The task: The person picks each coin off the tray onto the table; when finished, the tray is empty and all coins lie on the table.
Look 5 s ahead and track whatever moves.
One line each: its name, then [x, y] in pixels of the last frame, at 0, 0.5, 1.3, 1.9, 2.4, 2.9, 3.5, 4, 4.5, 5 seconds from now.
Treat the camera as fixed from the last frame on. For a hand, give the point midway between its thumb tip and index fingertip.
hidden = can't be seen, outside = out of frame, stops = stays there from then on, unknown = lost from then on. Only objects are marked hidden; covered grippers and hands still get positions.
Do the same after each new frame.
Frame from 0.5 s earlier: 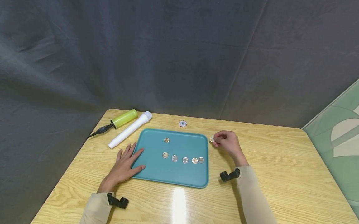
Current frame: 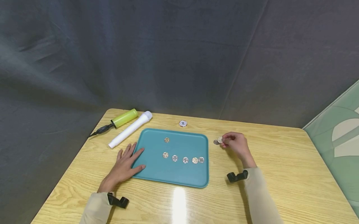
silver coin: [220, 140] [228, 141] [240, 144] [243, 145] [243, 146] hidden hidden [243, 146] stops
right hand: [227, 139] [235, 140] [247, 142] [250, 143] [251, 144] [245, 138] [226, 134] [212, 134] [200, 134] [188, 135]

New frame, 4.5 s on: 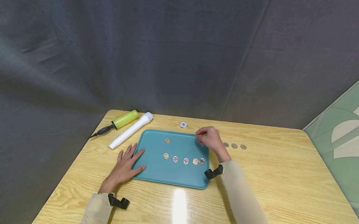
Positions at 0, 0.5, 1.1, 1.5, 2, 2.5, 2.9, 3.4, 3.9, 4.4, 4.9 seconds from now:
right hand: [200, 135] [189, 136] [179, 141] [175, 141] [171, 140] stops

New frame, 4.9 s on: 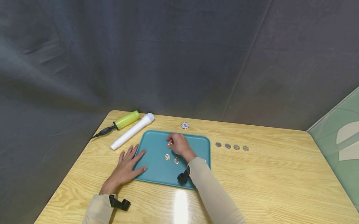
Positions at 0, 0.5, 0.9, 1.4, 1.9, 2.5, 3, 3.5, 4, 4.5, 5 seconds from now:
gold-tinted coin: [170, 143] [170, 143] [170, 143] [171, 143] [174, 144] [178, 144] [186, 142] [197, 141] [207, 141] [217, 141] [229, 143]
right hand: [171, 143] [172, 143] [172, 144] [173, 146] [177, 143] [182, 143] [190, 141] [202, 139] [212, 140] [224, 140] [236, 141]

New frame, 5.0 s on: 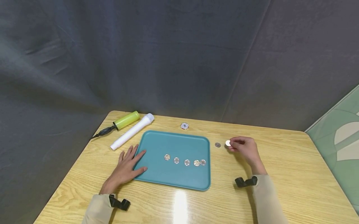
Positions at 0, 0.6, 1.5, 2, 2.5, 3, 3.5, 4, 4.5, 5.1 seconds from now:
gold-tinted coin: [228, 143] [243, 145] [256, 149] stops
right hand: [235, 142] [249, 143] [262, 147] [261, 149] [260, 146] [243, 142] [225, 147] [210, 155] [204, 160] [204, 160]

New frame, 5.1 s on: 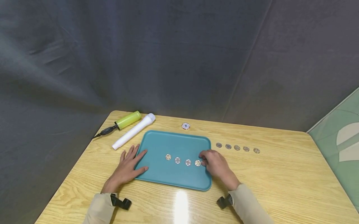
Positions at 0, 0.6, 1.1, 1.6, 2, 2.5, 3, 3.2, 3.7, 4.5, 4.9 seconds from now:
silver coin: [204, 162] [203, 162] [209, 160] [217, 159] [221, 162] [221, 160] stops
right hand: [205, 160] [205, 163] [213, 158] [222, 158] [226, 162] [225, 159] [226, 157] [227, 157] [218, 157] [201, 162] [198, 164]

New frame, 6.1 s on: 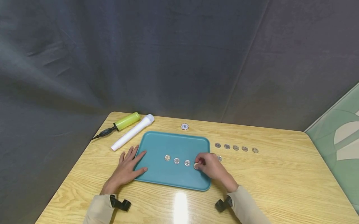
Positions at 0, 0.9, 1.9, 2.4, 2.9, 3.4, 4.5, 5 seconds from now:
gold-tinted coin: [196, 166] [213, 158] [229, 159] stops
right hand: [199, 165] [219, 157] [235, 159] [236, 158] [224, 153] [207, 153] [189, 162] [189, 163]

